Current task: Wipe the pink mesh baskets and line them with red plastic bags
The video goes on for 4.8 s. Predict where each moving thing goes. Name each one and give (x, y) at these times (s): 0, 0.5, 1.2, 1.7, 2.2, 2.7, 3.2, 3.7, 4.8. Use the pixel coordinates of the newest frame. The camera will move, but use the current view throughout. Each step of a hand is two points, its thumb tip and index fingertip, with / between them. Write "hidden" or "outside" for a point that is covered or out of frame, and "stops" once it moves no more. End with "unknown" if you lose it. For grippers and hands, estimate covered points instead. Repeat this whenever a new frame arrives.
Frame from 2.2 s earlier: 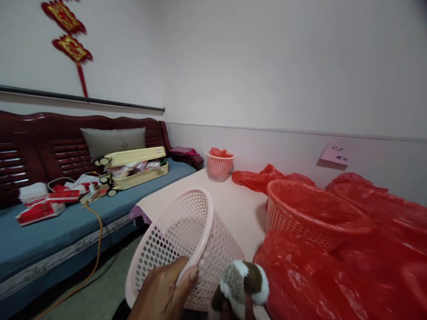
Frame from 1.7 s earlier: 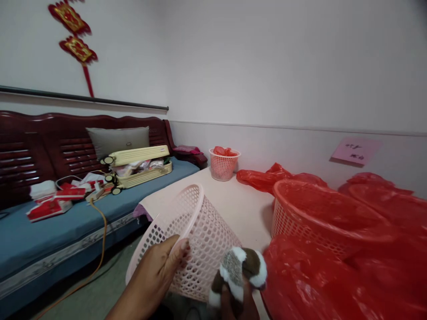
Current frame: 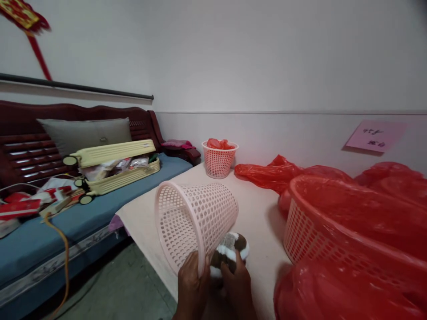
pale pink mesh basket: (195, 222) (200, 224) (210, 229) (203, 231) (202, 232) (200, 234) (199, 231) (197, 230) (210, 235)
brown, white and grey striped cloth: (230, 250) (234, 261) (229, 274) (231, 266) (240, 258) (212, 281) (248, 262) (238, 271) (237, 286)
left hand: (205, 261)/(211, 255) (212, 265)/(217, 265) (207, 270)/(217, 266) (188, 274)/(194, 266) unknown
right hand: (225, 261)/(226, 248) (216, 269)/(217, 261) (208, 298)/(212, 280) (235, 275)/(234, 253) (247, 259)/(249, 243) outside/(196, 281) (246, 267)/(250, 247) (239, 270)/(238, 252) (216, 315)/(219, 301)

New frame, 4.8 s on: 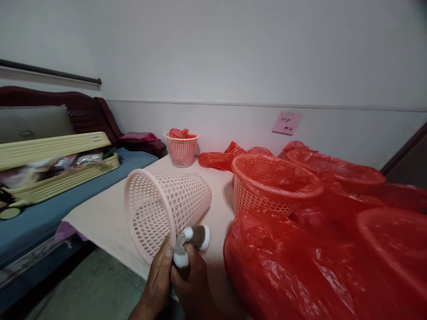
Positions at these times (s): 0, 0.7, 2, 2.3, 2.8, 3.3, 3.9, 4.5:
pale pink mesh basket: (167, 210) (168, 209) (162, 219) (160, 215) (160, 220) (164, 219) (162, 220) (159, 215)
brown, white and grey striped cloth: (190, 242) (202, 232) hidden (177, 241) (206, 221) (215, 222) (209, 222) (175, 248)
left hand: (169, 245)/(177, 231) (185, 262)/(190, 236) (155, 262)/(160, 251) (151, 261)/(154, 249) (154, 260)/(157, 251) (159, 265)/(165, 253) (158, 262)/(161, 251) (149, 258)/(158, 247)
right hand: (172, 267)/(175, 256) (185, 246)/(189, 250) unknown

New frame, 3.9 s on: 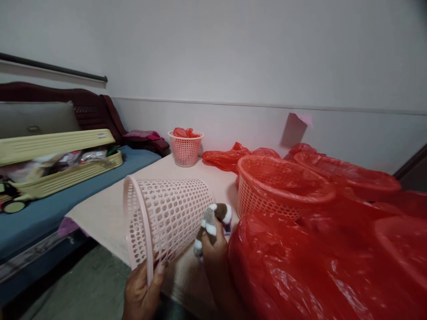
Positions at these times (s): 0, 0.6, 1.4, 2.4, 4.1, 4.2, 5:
brown, white and grey striped cloth: (213, 224) (178, 250) (199, 231) (211, 231) (205, 236) (203, 236) (197, 233)
left hand: (161, 263)/(165, 252) (152, 259)/(161, 248) (155, 260)/(166, 250) (157, 267)/(167, 255) (184, 273)/(191, 244) (183, 273)/(190, 245) (157, 269)/(160, 258)
right hand: (205, 231)/(210, 215) (165, 289)/(166, 255) (193, 246)/(198, 223) (211, 229)/(216, 218) (187, 254)/(189, 241) (185, 257)/(186, 243) unknown

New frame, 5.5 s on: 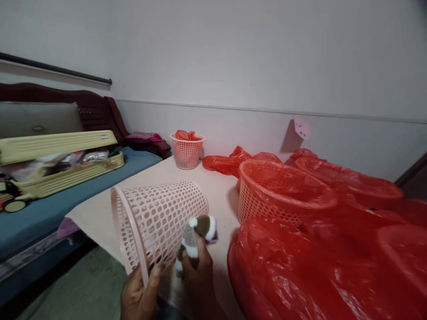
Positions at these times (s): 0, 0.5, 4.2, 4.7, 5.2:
pale pink mesh basket: (159, 223) (161, 218) (166, 223) (152, 214) (160, 214)
brown, white and grey striped cloth: (196, 236) (183, 248) (215, 230) (175, 255) (181, 256)
left hand: (157, 263)/(158, 254) (160, 260)/(164, 249) (162, 272)/(170, 258) (145, 252)/(148, 248) unknown
right hand: (185, 253)/(190, 229) (164, 281)/(170, 255) (213, 230)/(218, 220) (162, 281)/(168, 248) (162, 286)/(161, 257)

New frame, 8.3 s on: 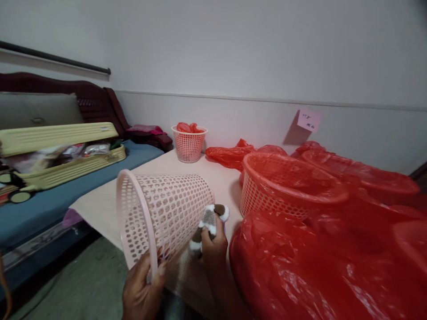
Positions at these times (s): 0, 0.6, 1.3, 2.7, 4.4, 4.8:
pale pink mesh basket: (163, 215) (160, 210) (168, 208) (164, 218) (160, 212) (167, 210)
brown, white and grey striped cloth: (209, 223) (180, 250) (206, 234) (214, 225) (186, 247) (215, 234)
left hand: (161, 261)/(161, 248) (150, 248)/(159, 234) (181, 273)/(186, 243) (167, 269)/(176, 252) (148, 265)/(173, 232) (178, 273)/(187, 244)
right hand: (204, 227)/(210, 213) (159, 285)/(169, 254) (186, 251)/(191, 247) (214, 222)/(218, 211) (166, 274)/(174, 252) (191, 249)/(195, 245)

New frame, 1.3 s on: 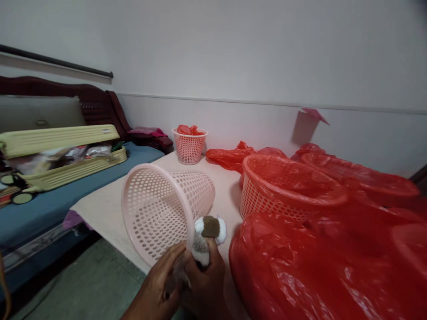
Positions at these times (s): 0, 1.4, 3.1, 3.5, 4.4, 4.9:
pale pink mesh basket: (168, 210) (164, 219) (160, 213) (168, 212) (160, 219) (155, 221)
brown, white and grey striped cloth: (206, 236) (214, 227) (186, 249) (214, 236) (209, 226) (209, 226)
left hand: (181, 275)/(185, 245) (167, 271)/(175, 253) (148, 267)/(172, 233) (177, 275)/(187, 246) (152, 260)/(154, 252) (147, 258)/(144, 249)
right hand: (185, 253)/(190, 248) (214, 224)/(217, 213) (166, 276)/(174, 254) (191, 251)/(194, 247) (204, 235)/(207, 219) (199, 236)/(203, 219)

